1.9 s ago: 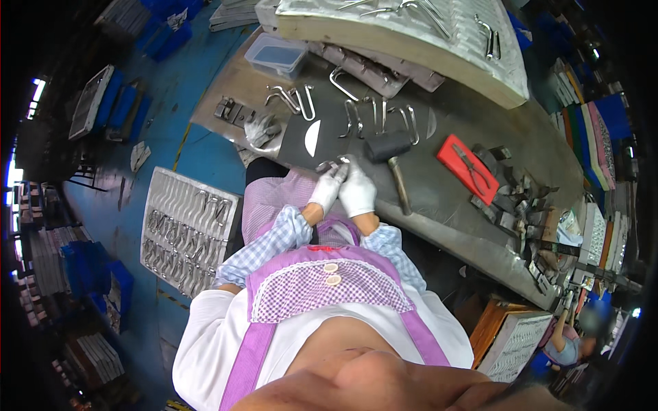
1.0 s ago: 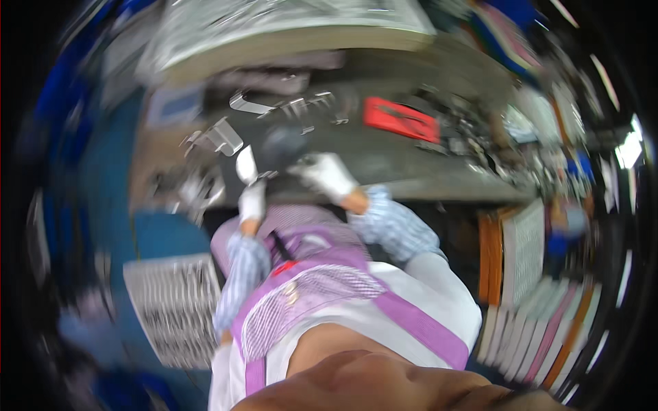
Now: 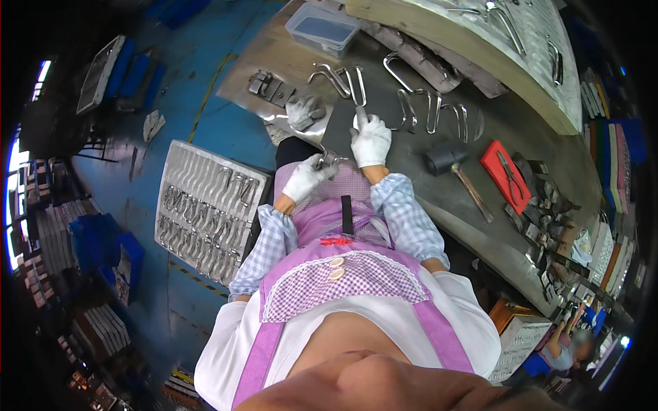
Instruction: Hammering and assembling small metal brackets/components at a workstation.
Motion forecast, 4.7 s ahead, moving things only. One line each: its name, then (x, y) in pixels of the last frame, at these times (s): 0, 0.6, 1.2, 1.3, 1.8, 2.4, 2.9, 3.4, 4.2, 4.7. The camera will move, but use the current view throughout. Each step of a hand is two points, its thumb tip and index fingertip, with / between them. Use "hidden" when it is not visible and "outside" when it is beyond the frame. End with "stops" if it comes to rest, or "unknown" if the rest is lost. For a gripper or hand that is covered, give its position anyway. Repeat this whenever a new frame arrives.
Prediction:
black rubber mallet with wooden handle: (448, 160) (448, 160) (448, 160) (448, 160) (451, 173) (443, 170) (433, 160) stops
half-moon metal gauge plate: (357, 121) (361, 156) (346, 170) (346, 170) (378, 149) (378, 149) (385, 142) (339, 158) (323, 173) (371, 136)
bent chrome hook bracket: (327, 159) (332, 172) (333, 185) (333, 184) (343, 149) (349, 148) (351, 166) (325, 172) (315, 187) (214, 181)
left hand: (335, 165)/(332, 165) (329, 158)/(340, 158) (331, 163)/(335, 174) (333, 163)/(336, 174) (341, 151)/(333, 142) (347, 157)/(347, 161) (340, 146)/(351, 164) (324, 158)/(334, 163) (315, 170)/(324, 172) (220, 180)/(220, 178)
right hand: (354, 130)/(363, 111) (359, 167)/(364, 147) (340, 181)/(339, 155) (341, 180)/(339, 154) (455, 186)/(467, 178) (432, 173)/(436, 164) (379, 152)/(393, 135) (337, 173)/(339, 143) (325, 186)/(322, 150) (389, 159)/(396, 141)

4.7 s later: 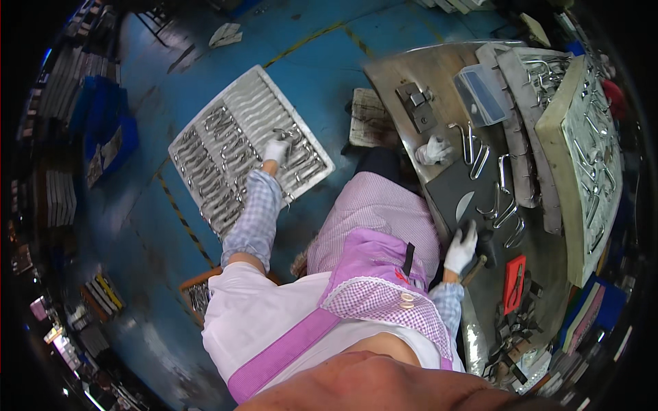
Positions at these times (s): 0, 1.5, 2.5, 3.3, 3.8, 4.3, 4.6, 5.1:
black rubber mallet with wooden handle: (486, 251) (475, 250) (487, 239) (497, 262) stops
half-moon metal gauge plate: (464, 206) (464, 206) (464, 206) (464, 206) (448, 219) (457, 232) (462, 208) (468, 210)
bent chrome hook bracket: (287, 136) (307, 139) stops
bent chrome hook bracket: (493, 203) (495, 207) (452, 186) (446, 208) (439, 224) (445, 237) (445, 218) (282, 121)
left hand: (291, 138)/(290, 136) (483, 199)/(496, 197) (452, 189)/(445, 189) (438, 214)/(435, 202) (440, 202)/(440, 205) (438, 216)/(440, 222) (440, 200)/(440, 209) (283, 114)/(283, 117)
right hand: (461, 230)/(474, 221) (468, 262)/(482, 264) (481, 252)/(481, 251) (463, 216)/(480, 208) (441, 224)/(455, 206) (449, 236)/(459, 216) (459, 215)/(471, 200) (472, 218)/(480, 209)

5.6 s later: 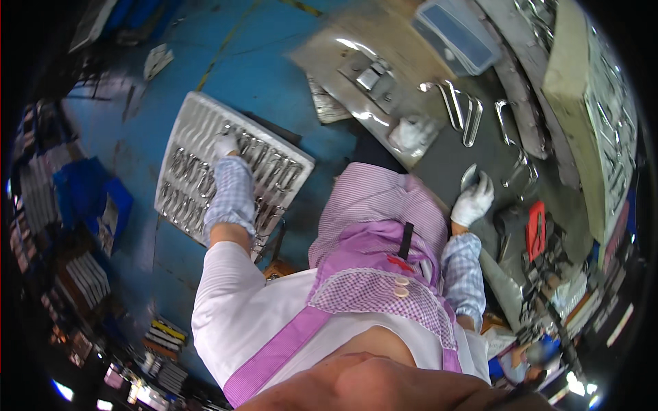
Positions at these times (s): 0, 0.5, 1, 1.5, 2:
black rubber mallet with wooden handle: (510, 223) (510, 223) (510, 223) (510, 216) (550, 237)
bent chrome hook bracket: (232, 134) (232, 142) (243, 169) stops
bent chrome hook bracket: (472, 120) (472, 120) (469, 118) (445, 185) (443, 155)
left hand: (231, 128)/(225, 137) (232, 143)/(227, 156) (384, 157)/(387, 149) (441, 186)/(436, 182) (436, 159)/(427, 150)
right hand: (476, 185)/(484, 173) (476, 183)/(484, 171) (460, 113)/(469, 107) (505, 230)/(519, 224) (522, 233)/(524, 218)

